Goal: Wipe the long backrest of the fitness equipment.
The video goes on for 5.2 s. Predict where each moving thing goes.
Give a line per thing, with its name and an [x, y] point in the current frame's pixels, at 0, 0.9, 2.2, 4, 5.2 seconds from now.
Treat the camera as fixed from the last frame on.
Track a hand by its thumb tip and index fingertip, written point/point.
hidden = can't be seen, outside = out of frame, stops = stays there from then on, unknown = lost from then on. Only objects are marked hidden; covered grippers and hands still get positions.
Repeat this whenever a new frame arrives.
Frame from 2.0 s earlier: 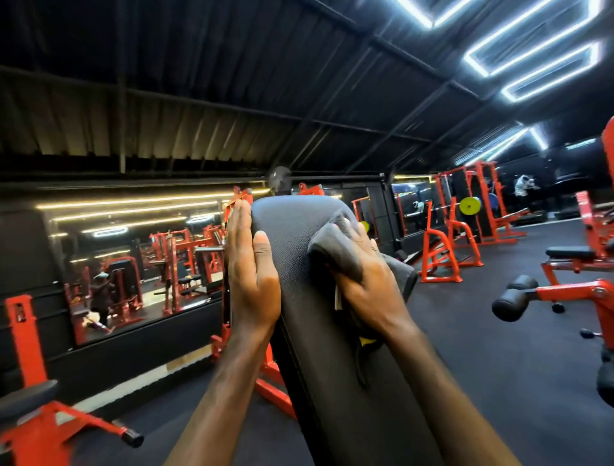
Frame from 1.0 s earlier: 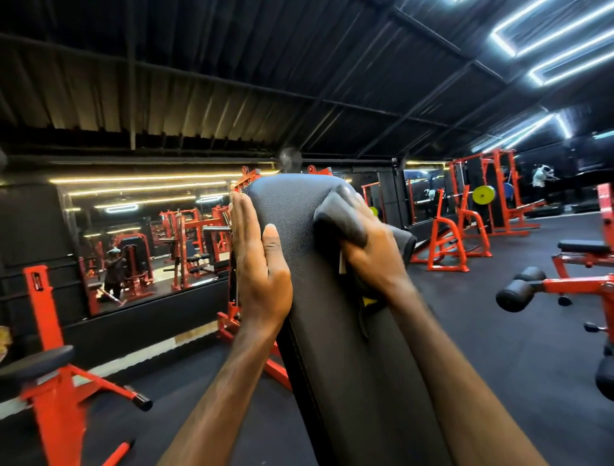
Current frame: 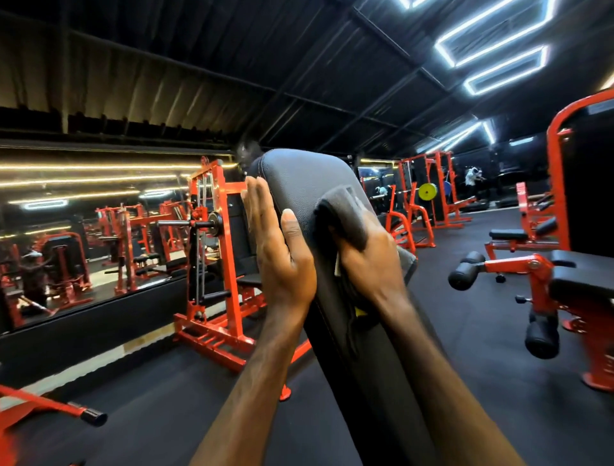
gray cleaning cloth: [353, 233] [358, 290] [401, 309] [400, 350] [416, 365]
left hand: [284, 214]/[259, 184] [307, 261]/[274, 229] [317, 265]/[277, 236] [319, 298]/[285, 272] [346, 331]/[304, 298]
right hand: [329, 227]/[339, 195] [330, 298]/[332, 259] [371, 298]/[387, 265] [378, 340]/[391, 293] [395, 364]/[406, 321]

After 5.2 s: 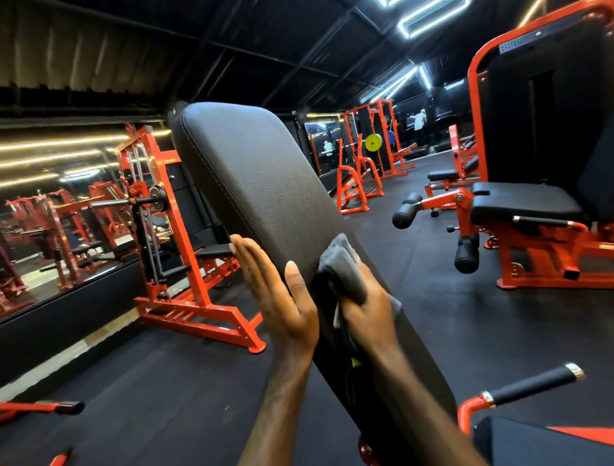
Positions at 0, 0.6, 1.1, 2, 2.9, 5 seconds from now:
gray cleaning cloth: [347, 281] [348, 299] [364, 293] [385, 304] [387, 323] [416, 386]
left hand: [287, 263]/[246, 241] [291, 268]/[251, 248] [292, 269]/[253, 249] [301, 280]/[258, 260] [315, 307]/[278, 288] [330, 332]/[294, 313]
right hand: [331, 282]/[337, 249] [336, 309]/[330, 273] [353, 298]/[353, 258] [363, 304]/[371, 281] [366, 319]/[374, 288] [396, 372]/[406, 350]

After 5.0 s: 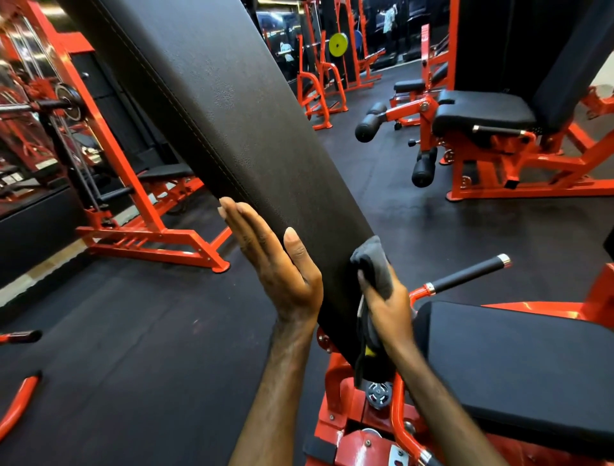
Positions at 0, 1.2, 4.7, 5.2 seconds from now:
gray cleaning cloth: [371, 279] [370, 227] [406, 350] [398, 265]
left hand: [284, 231]/[242, 212] [302, 251]/[257, 237] unknown
right hand: [353, 267]/[364, 248] [354, 217]/[361, 210] [399, 322]/[397, 320] [382, 246]/[383, 252]

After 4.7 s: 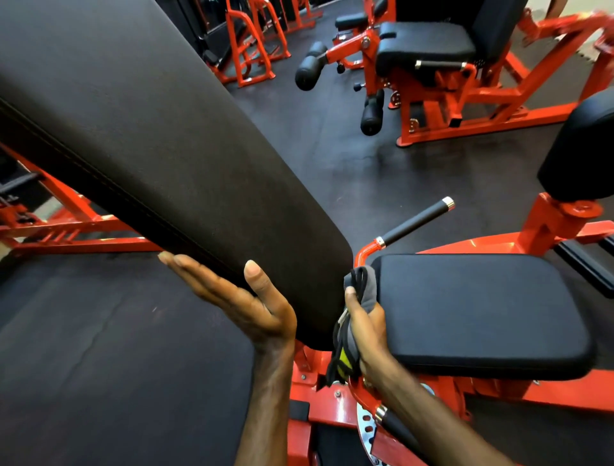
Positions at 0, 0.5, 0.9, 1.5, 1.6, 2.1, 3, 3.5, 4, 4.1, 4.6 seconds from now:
gray cleaning cloth: [357, 312] [342, 225] [334, 216] [232, 88] [216, 68] outside outside outside [231, 249] [274, 286] [370, 341]
right hand: [348, 286]/[346, 283] [323, 207]/[326, 214] [314, 194]/[315, 201] [192, 43]/[203, 65] [168, 14]/[179, 31] outside unknown

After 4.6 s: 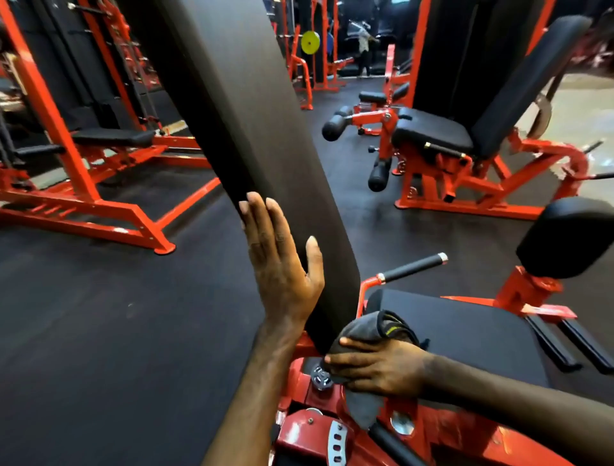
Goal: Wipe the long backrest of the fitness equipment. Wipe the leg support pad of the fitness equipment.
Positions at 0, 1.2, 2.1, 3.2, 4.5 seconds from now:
gray cleaning cloth: [369, 354] [272, 341] outside outside outside
left hand: [307, 236]/[265, 207] [193, 341]/[191, 294] outside outside outside
right hand: [357, 376]/[344, 373] [246, 371]/[243, 337] outside outside outside

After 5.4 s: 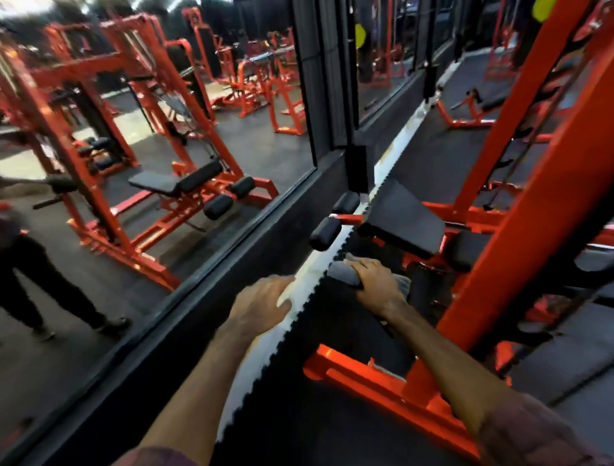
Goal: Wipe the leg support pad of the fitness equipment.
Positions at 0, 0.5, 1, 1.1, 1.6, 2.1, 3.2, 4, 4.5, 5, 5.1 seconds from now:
gray cleaning cloth: [360, 278] [348, 228] [354, 213] [362, 209] [378, 212] [380, 212] [390, 207] [375, 208] [368, 213] stops
left hand: [289, 294]/[293, 269] [300, 221]/[308, 209] [319, 200]/[328, 194] [326, 200]/[336, 195] [370, 187]/[377, 184] [401, 185]/[407, 187] [399, 186]/[406, 188] [398, 186]/[405, 188] [397, 182]/[404, 183] [358, 213]/[362, 214] [355, 217]/[359, 217]
right hand: [352, 290]/[345, 261] [341, 231]/[345, 215] [348, 213]/[360, 202] [354, 211]/[367, 200] [369, 217]/[384, 202] [370, 214]/[384, 205] [378, 208]/[394, 201] [368, 208]/[381, 203] [360, 215]/[367, 207] [360, 206]/[363, 203] [359, 210]/[361, 208]

